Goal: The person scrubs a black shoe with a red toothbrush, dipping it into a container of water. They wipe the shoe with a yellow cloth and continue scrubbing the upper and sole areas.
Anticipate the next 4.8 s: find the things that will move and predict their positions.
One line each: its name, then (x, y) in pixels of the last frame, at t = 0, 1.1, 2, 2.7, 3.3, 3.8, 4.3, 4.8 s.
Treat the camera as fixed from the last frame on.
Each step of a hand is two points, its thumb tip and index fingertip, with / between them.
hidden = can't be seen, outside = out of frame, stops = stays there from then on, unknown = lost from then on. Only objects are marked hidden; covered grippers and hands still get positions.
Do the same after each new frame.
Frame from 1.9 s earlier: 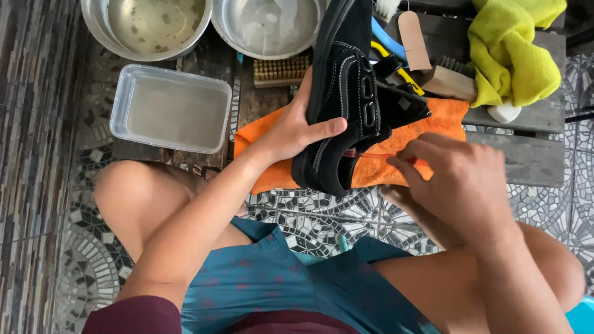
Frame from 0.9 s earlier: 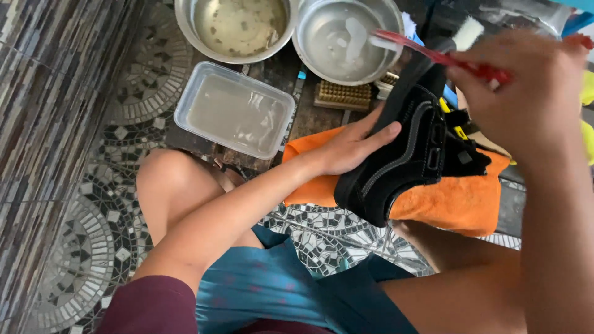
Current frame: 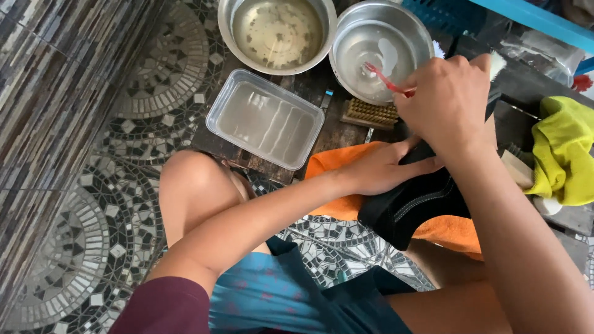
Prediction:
black suede shoe with white stitching: (422, 186) (421, 192) (439, 159) (442, 149) (439, 152) (442, 155) (445, 156) (446, 157)
red toothbrush: (394, 87) (413, 123) (568, 126) (525, 240) (451, 234) (468, 224) (449, 234) (464, 220)
left hand: (440, 161)/(440, 144) (434, 162)/(438, 138) (424, 141)/(429, 123) (427, 134)/(430, 113) (432, 148)/(425, 117) (435, 151)/(430, 118) (436, 153)/(432, 121) (438, 156)/(434, 122)
right hand: (408, 90)/(410, 96) (425, 130)/(421, 126) (556, 158)/(569, 163) (528, 254)/(536, 246) (457, 238)/(458, 240) (475, 223)/(482, 233) (456, 241)/(460, 240) (456, 222)/(473, 230)

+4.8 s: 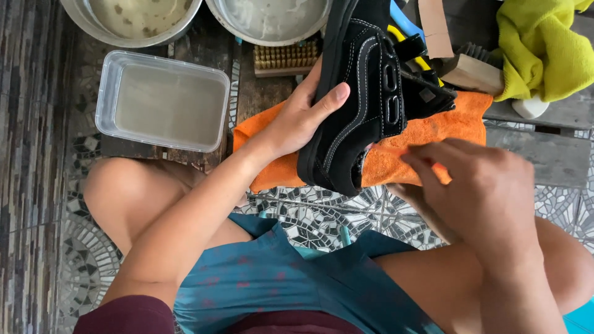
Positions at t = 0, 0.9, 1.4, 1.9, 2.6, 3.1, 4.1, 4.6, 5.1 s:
red toothbrush: (405, 155) (409, 157) (416, 158) (397, 176) (402, 163) (405, 159) (418, 156) (391, 196) (387, 194)
right hand: (395, 161)/(418, 164) (419, 159)/(425, 162) (427, 159)/(433, 164) (407, 181)/(407, 185) (411, 172)/(424, 178) (420, 165)/(433, 167) (434, 165)/(435, 168) (406, 201)/(409, 211) (394, 197)/(409, 210)

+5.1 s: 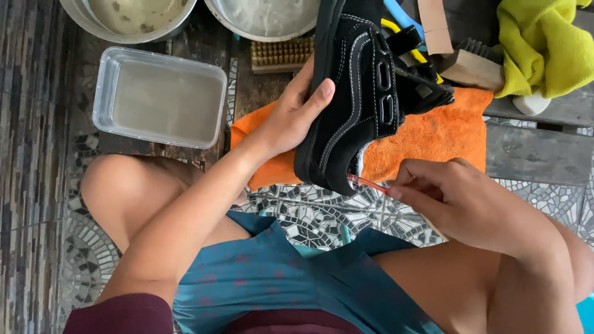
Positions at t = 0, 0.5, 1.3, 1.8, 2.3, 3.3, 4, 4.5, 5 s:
red toothbrush: (383, 190) (401, 190) (388, 187) (381, 193) (401, 181) (426, 146) (416, 143) (392, 171) (413, 151)
right hand: (390, 193)/(405, 206) (416, 192)/(428, 209) (391, 197)/(400, 203) (386, 194)/(392, 206) (425, 177)/(425, 194) (433, 150)/(445, 151) (425, 150)/(438, 147) (392, 174)/(398, 176) (421, 154)/(433, 151)

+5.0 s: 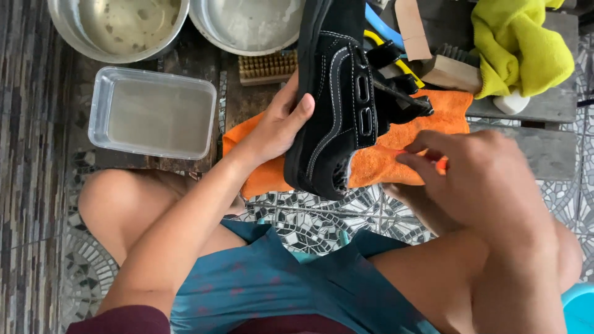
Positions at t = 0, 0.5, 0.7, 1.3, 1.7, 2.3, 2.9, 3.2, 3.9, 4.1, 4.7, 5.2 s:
black suede shoe with white stitching: (335, 91) (336, 96) (337, 100) (341, 95) (333, 91) (336, 91) (338, 91) (336, 94) (333, 91) (336, 90) (319, 90) (323, 88)
red toothbrush: (397, 154) (378, 181) (380, 179) (401, 155) (395, 150) (380, 166) (394, 150) (394, 154) (397, 153) (384, 170) (423, 138) (402, 135)
left hand: (309, 98)/(319, 57) (305, 113)/(325, 70) (312, 132)/(333, 86) (321, 117)/(318, 62) (313, 99)/(332, 74) (313, 101)/(328, 63) (314, 102)/(331, 68) (313, 102)/(331, 68) (310, 100)/(329, 68) (310, 102)/(330, 66) (294, 93)/(331, 87) (293, 78)/(306, 74)
right hand: (404, 156)/(415, 153) (388, 176)/(392, 184) (394, 176)/(394, 184) (408, 151)/(427, 164) (399, 149)/(414, 158) (380, 173)/(392, 169) (401, 152)/(417, 165) (399, 157)/(414, 168) (405, 149)/(406, 156) (391, 166)/(397, 175) (431, 142)/(440, 141) (403, 141)/(418, 148)

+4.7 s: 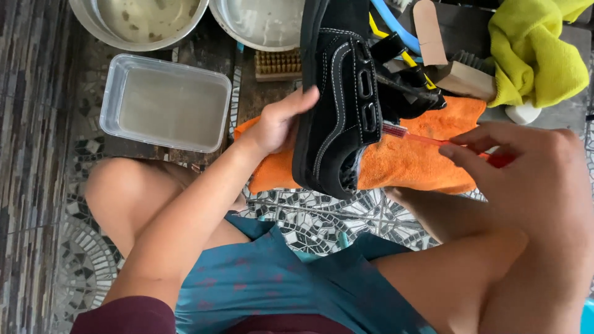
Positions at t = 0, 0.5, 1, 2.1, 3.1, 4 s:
black suede shoe with white stitching: (342, 90) (343, 88) (343, 87) (349, 89) (352, 93) (354, 93)
red toothbrush: (441, 144) (420, 140) (412, 141) (403, 137) (415, 159) (419, 151)
left hand: (318, 91)/(352, 88) (316, 76)/(324, 73) (319, 74)/(338, 70) (325, 73)/(355, 71) (327, 76)/(360, 77) (329, 81)/(353, 70)
right hand: (448, 148)/(458, 148) (420, 146)/(435, 153) (414, 147)/(420, 164) (408, 143)/(420, 168) (425, 166)/(438, 194) (427, 156)/(447, 179)

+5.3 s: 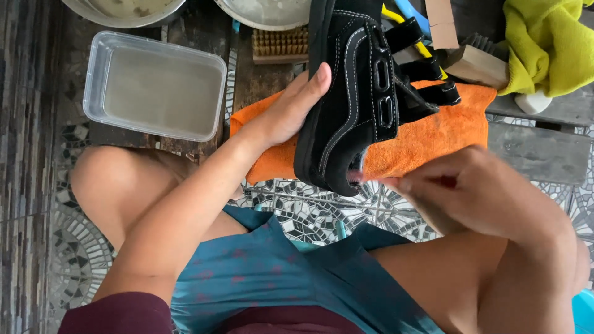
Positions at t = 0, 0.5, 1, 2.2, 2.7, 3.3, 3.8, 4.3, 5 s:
red toothbrush: (394, 181) (407, 168) (422, 148) (393, 168) (405, 147) (389, 176) (399, 172) (432, 168) (445, 128)
left hand: (327, 70)/(353, 65) (321, 64)/(328, 56) (317, 61)/(366, 75) (319, 60)/(367, 67) (318, 59)/(357, 59) (327, 68)/(363, 80) (331, 69)/(318, 96) (319, 65)/(362, 84) (321, 60)/(361, 62)
right hand: (405, 189)/(398, 201) (415, 178)/(409, 173) (422, 149)/(423, 148) (401, 172)/(402, 180) (412, 144)/(423, 156) (393, 177)/(413, 195) (400, 175)/(420, 187) (447, 174)/(446, 188) (503, 98)/(496, 98)

